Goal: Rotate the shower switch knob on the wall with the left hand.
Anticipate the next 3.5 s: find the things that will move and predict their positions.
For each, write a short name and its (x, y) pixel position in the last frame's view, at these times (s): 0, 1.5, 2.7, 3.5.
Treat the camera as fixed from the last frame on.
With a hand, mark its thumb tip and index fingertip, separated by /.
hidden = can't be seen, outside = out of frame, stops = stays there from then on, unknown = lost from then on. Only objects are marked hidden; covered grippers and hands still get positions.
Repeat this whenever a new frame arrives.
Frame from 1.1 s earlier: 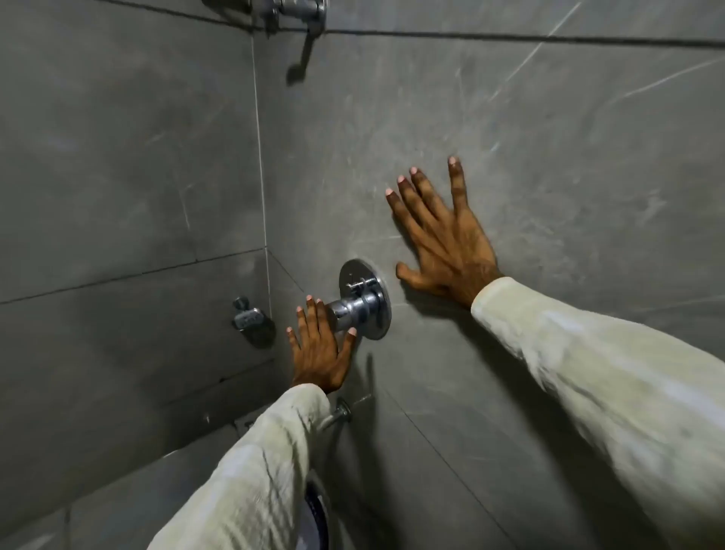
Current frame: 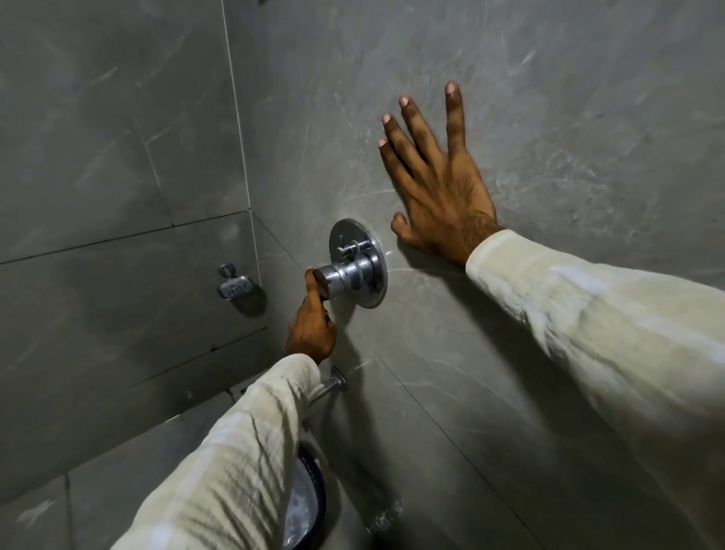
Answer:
chrome shower control knob: (335, 279) (342, 267) stops
left hand: (327, 319)/(309, 267) (345, 250)/(340, 242) (341, 255)/(345, 257) (339, 280)/(340, 249)

